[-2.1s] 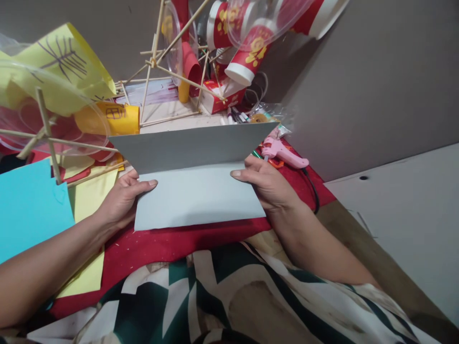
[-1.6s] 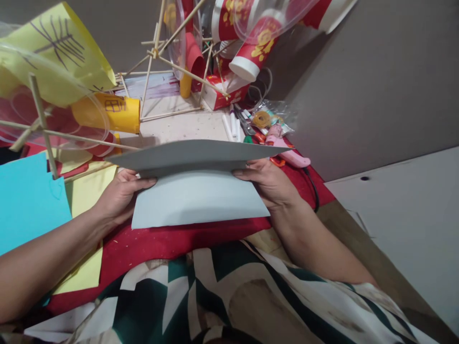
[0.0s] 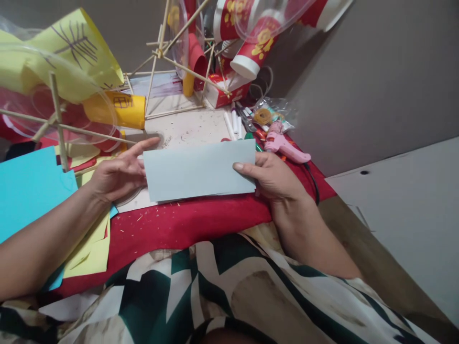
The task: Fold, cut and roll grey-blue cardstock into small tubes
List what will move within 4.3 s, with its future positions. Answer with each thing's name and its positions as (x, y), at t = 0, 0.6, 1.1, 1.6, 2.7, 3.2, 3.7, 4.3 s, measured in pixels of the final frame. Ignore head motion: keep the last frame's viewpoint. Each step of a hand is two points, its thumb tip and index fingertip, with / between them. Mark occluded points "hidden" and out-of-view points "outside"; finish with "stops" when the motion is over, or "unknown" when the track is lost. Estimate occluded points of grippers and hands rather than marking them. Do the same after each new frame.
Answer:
grey-blue cardstock sheet: (200, 170) (199, 172) (206, 196) (198, 204) (197, 201) (194, 181) (186, 182) (184, 176)
right hand: (232, 167)/(232, 169) (245, 147)/(233, 160) (204, 171)/(222, 178) (194, 186)/(217, 186) (176, 175)/(202, 177) (185, 151)/(204, 161) (186, 156)/(209, 167) (189, 148)/(209, 164)

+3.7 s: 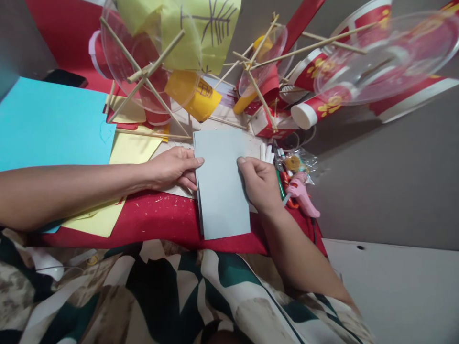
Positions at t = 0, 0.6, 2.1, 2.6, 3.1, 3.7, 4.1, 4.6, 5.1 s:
grey-blue cardstock sheet: (222, 183) (224, 176) (219, 167) (223, 177) (222, 186) (226, 172) (226, 170) (235, 159) (244, 143)
left hand: (210, 162)/(207, 172) (214, 162)/(206, 171) (205, 163)/(205, 168) (215, 170)/(208, 176) (218, 175)/(206, 182) (220, 186)/(209, 182) (220, 181)/(212, 181) (216, 181)/(210, 181) (219, 167)/(205, 172)
right hand: (235, 159)/(250, 179) (244, 153)/(251, 176) (238, 193)/(254, 209) (231, 194)/(236, 213) (236, 185)/(224, 195) (233, 174)/(224, 179) (234, 181)/(226, 186) (239, 182)/(228, 185) (238, 167)/(229, 178)

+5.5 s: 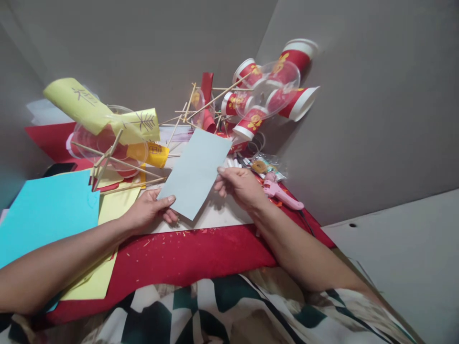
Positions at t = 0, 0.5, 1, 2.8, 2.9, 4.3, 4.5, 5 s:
grey-blue cardstock sheet: (196, 173) (202, 169) (215, 164) (231, 154) (222, 161) (213, 195) (208, 194) (203, 198)
left hand: (181, 199)/(176, 201) (181, 198)/(178, 204) (191, 215)/(189, 225) (184, 209)/(173, 225) (180, 205)/(176, 216) (177, 199)/(180, 192) (176, 193)/(174, 184) (171, 192)/(166, 192)
right hand: (216, 169)/(216, 184) (194, 206)/(198, 220) (187, 205)/(194, 221) (238, 157)/(254, 171) (238, 162)/(255, 170) (236, 169)/(234, 165) (234, 171)/(237, 169) (224, 180)/(227, 177)

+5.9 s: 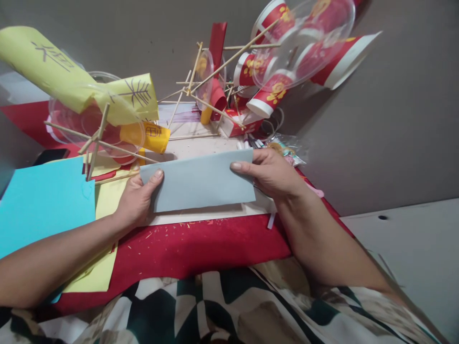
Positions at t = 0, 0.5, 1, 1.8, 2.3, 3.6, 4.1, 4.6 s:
grey-blue cardstock sheet: (200, 181) (205, 185) (209, 187) (207, 190) (208, 206) (214, 211) (224, 227) (221, 234)
left hand: (165, 170)/(165, 176) (168, 172)/(166, 179) (169, 172)/(169, 176) (173, 180)/(171, 186) (179, 193)/(175, 198) (187, 192)/(182, 196) (198, 206)/(192, 210) (199, 211)/(195, 219)
right hand: (229, 167)/(232, 171) (231, 169)/(231, 170) (239, 144)/(246, 160) (244, 151)/(241, 162) (226, 191)/(219, 185) (221, 197)/(214, 199) (215, 212)/(218, 220) (208, 216)/(216, 226)

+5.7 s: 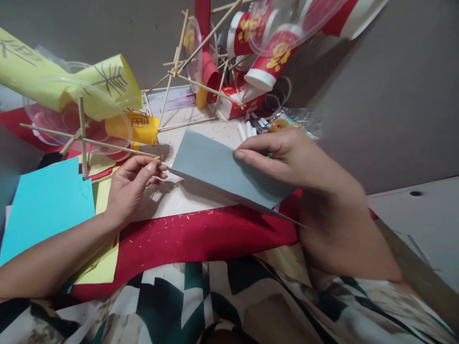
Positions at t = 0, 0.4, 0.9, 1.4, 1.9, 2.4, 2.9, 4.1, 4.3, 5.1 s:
grey-blue cardstock sheet: (231, 173) (224, 192) (241, 205) (263, 273) (239, 215) (228, 197) (225, 137) (215, 159) (226, 147) (254, 177)
left hand: (157, 162)/(157, 164) (166, 174)/(170, 178) (174, 174)/(170, 180) (205, 171)/(192, 178) (163, 136)/(179, 153) (216, 209)/(193, 212) (151, 141)/(154, 162) (152, 142)/(158, 147) unknown
right hand: (237, 155)/(242, 170) (236, 163)/(237, 176) (244, 167)/(223, 147) (235, 175)/(220, 166) (278, 114)/(264, 124) (295, 101)/(283, 118) (307, 85)/(289, 109) (273, 129)/(257, 135) (289, 105)/(265, 110) (350, 69)/(308, 80)

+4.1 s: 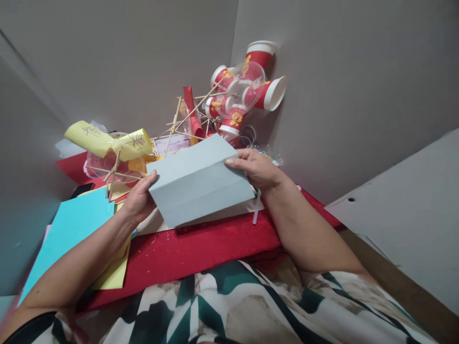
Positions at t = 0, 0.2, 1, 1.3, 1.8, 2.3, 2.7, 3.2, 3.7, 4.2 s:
grey-blue cardstock sheet: (199, 181) (205, 173) (222, 190) (218, 193) (216, 192) (217, 195) (216, 189) (214, 181) (212, 183) (212, 166)
right hand: (224, 163)/(223, 166) (229, 152)/(226, 153) (247, 138)/(239, 139) (233, 157)/(230, 149) (229, 159)/(224, 139) (230, 157)/(226, 139) (233, 155)/(229, 133) (234, 150)/(239, 123) (233, 149)/(238, 124) (244, 140)/(254, 114)

